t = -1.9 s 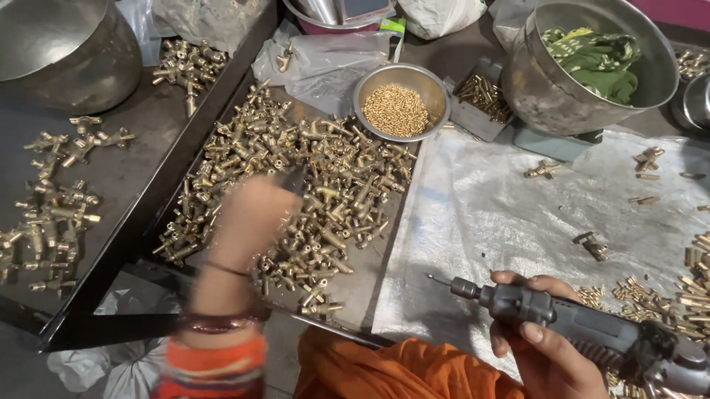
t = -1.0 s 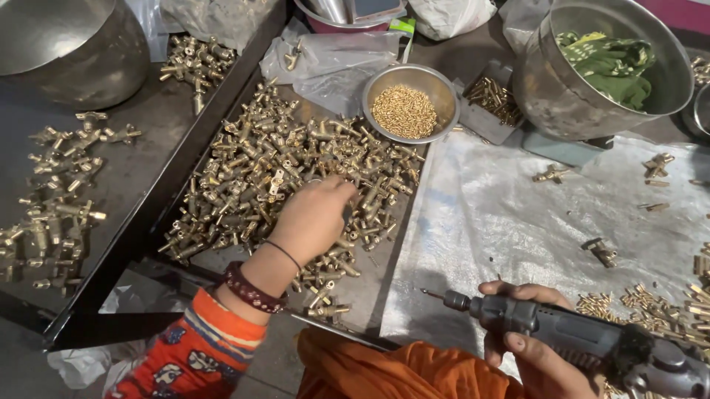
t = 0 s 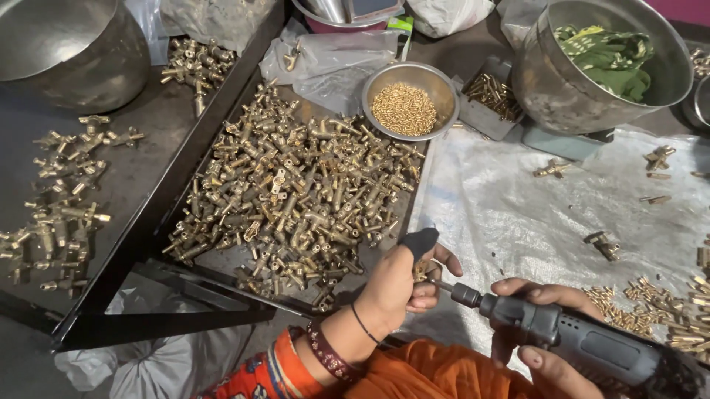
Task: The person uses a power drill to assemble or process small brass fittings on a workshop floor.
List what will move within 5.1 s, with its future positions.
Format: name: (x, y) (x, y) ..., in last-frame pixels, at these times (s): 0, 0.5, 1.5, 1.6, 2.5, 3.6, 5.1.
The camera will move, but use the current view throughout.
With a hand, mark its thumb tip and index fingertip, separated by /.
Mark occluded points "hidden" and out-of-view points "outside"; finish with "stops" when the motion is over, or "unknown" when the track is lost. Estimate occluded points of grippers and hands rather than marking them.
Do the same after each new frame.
grey power drill: (586, 345) (595, 319) (556, 350) (538, 360) (556, 392) (630, 382) (541, 385)
brass valve fitting: hidden hidden hidden hidden (403, 257) (456, 269) hidden
left hand: (427, 237)/(452, 271) (435, 254)/(459, 262) (256, 171)/(252, 146) (347, 195)/(345, 168) (416, 237)/(422, 245) (464, 227)/(484, 270) (231, 172)/(223, 136)
right hand: (528, 348)/(535, 295) (558, 323)/(537, 284) (473, 358)/(480, 314) (464, 366)/(473, 322) (485, 376)/(501, 335) (546, 368)/(567, 320) (472, 379)/(483, 336)

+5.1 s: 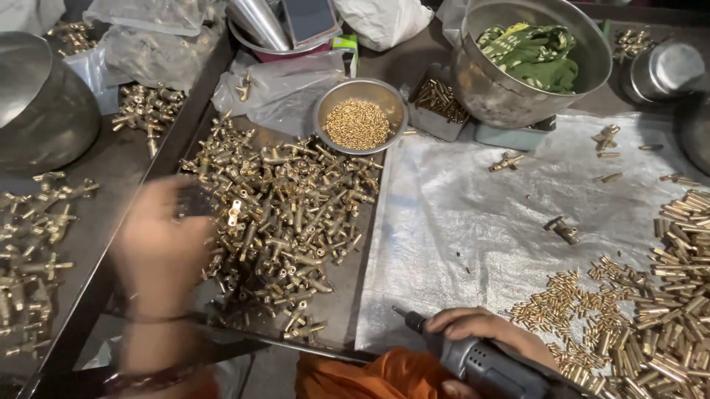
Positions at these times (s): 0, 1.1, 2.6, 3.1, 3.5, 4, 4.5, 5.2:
grey power drill: (505, 375) (555, 358) (597, 319) (562, 320) (532, 336) (520, 345) (569, 359) (574, 356)
brass valve fitting: hidden (396, 265) (435, 297) hidden hidden hidden hidden hidden
left hand: (187, 213)/(175, 180) (400, 228)/(406, 240) (433, 287)/(466, 282) (263, 209)/(279, 199) (336, 224)/(339, 197) (349, 239)/(359, 220) (404, 252)/(413, 267) (410, 248)/(429, 272)
right hand: (442, 380)/(447, 336) (481, 355)/(502, 310) (559, 320)/(528, 283) (510, 329)/(503, 291) (472, 350)/(473, 309) (460, 362)/(460, 318) (495, 359)/(515, 311) (506, 362)/(516, 307)

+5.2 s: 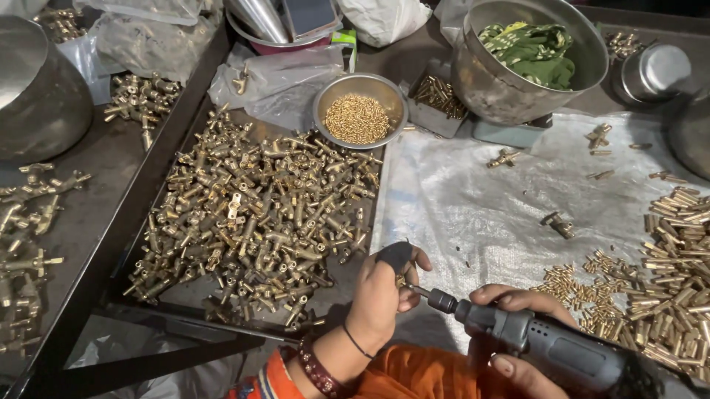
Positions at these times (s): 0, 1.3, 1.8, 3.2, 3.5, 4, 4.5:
grey power drill: (564, 351) (528, 342) (518, 342) (558, 394) (550, 376) (507, 366) (513, 371)
brass valve fitting: hidden hidden (367, 214) (404, 297) (396, 306) hidden hidden
left hand: (404, 245)/(422, 269) (346, 227)/(374, 210) (359, 246)/(372, 226) (422, 270)/(442, 293) (403, 279)/(421, 292) (312, 277)/(322, 231) (381, 263)/(390, 252)
right hand: (498, 358)/(508, 304) (464, 350)/(472, 308) (461, 351)/(471, 309) (519, 375)/(495, 352) (478, 382)/(489, 329) (444, 374)/(454, 328) (453, 379)/(459, 335)

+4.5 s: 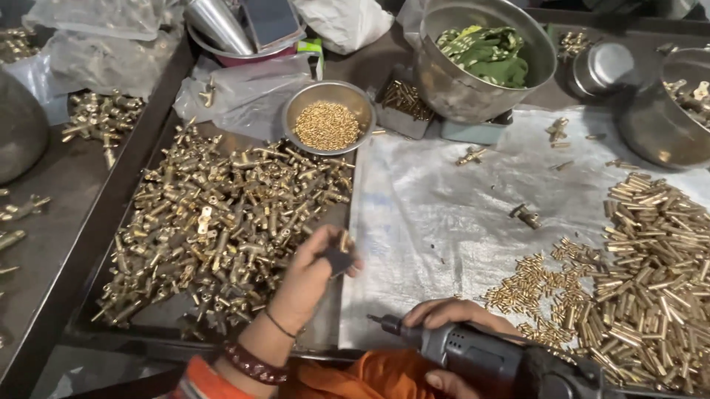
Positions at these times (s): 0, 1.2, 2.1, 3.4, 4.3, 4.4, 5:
grey power drill: (479, 357) (504, 373) (484, 361) (532, 347) (490, 386) (489, 385) (493, 374)
brass valve fitting: (345, 243) (373, 294) hidden hidden hidden hidden hidden
brass valve fitting: hidden hidden hidden (372, 290) (378, 307) (377, 305) hidden
left hand: (350, 265)/(358, 254) (375, 266)/(394, 283) (188, 253)/(166, 212) (380, 254)/(397, 288) (396, 275)/(414, 299) (399, 277)/(415, 301) (112, 240)/(97, 229)
right hand: (424, 373)/(427, 328) (439, 380)/(447, 335) (423, 370)/(431, 324) (467, 362)/(475, 304) (474, 388)/(469, 374) (470, 389)/(471, 380) (473, 372)/(451, 344)

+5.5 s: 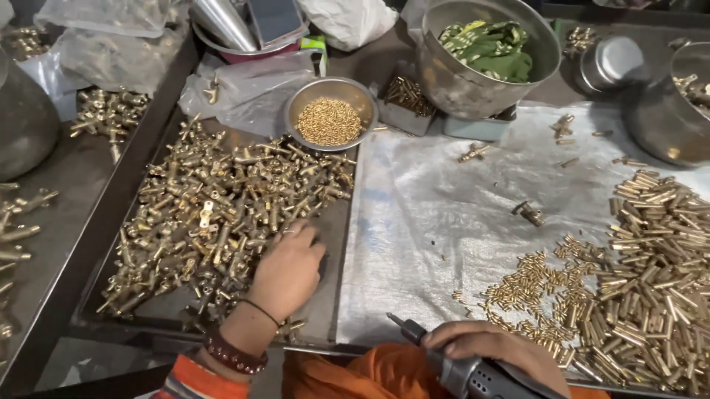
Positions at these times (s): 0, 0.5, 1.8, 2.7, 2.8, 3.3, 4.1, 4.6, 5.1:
grey power drill: (494, 385) (527, 347) (530, 379) (510, 382) (512, 377) (492, 384) (480, 386) (471, 374) (471, 371)
brass valve fitting: hidden (354, 269) (383, 298) hidden hidden hidden hidden hidden hidden
left hand: (312, 265)/(316, 256) (361, 243)/(371, 246) (402, 274)/(420, 302) (268, 275)/(259, 279) (148, 242)/(142, 246) (307, 274)/(305, 258) (337, 265)/(356, 236) (303, 312)/(296, 308) (339, 245)/(327, 228)
right hand: (477, 372)/(451, 353) (464, 351)/(494, 293) (512, 372)/(489, 361) (494, 377)/(472, 354) (491, 375)/(471, 348) (471, 378)/(451, 354) (457, 375)/(437, 357) (461, 366)/(435, 349) (462, 367)/(437, 345)

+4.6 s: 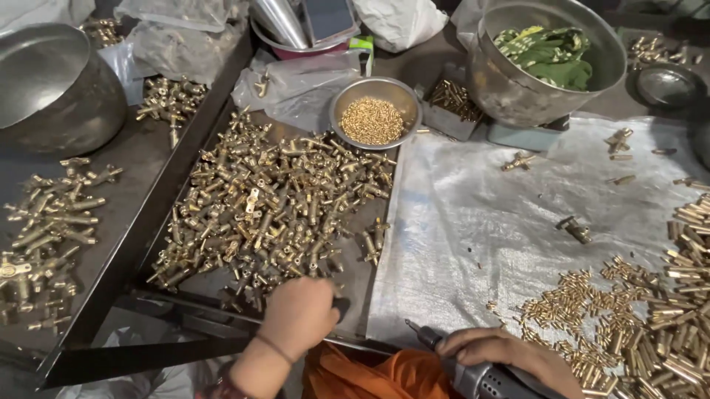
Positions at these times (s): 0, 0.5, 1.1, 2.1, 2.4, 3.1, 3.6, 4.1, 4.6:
grey power drill: (501, 387) (501, 385) (514, 382) (583, 360) (568, 388) (564, 388) (530, 391) outside outside
brass valve fitting: hidden hidden (381, 205) (418, 280) (421, 289) hidden hidden hidden hidden
left hand: (332, 310)/(326, 305) (371, 248)/(359, 230) (375, 219)/(386, 201) (426, 240)/(447, 283) (439, 262)/(456, 288) (397, 275)/(402, 290) (316, 266)/(327, 232) (367, 261)/(377, 239) (406, 255)/(423, 269)
right hand: (491, 378)/(464, 357) (492, 380)/(466, 355) (494, 372)/(473, 351) (516, 367)/(529, 312) (546, 372)/(521, 351) (522, 380)/(510, 355) (501, 389)/(489, 352) (503, 387)/(477, 372) (529, 398)/(509, 364)

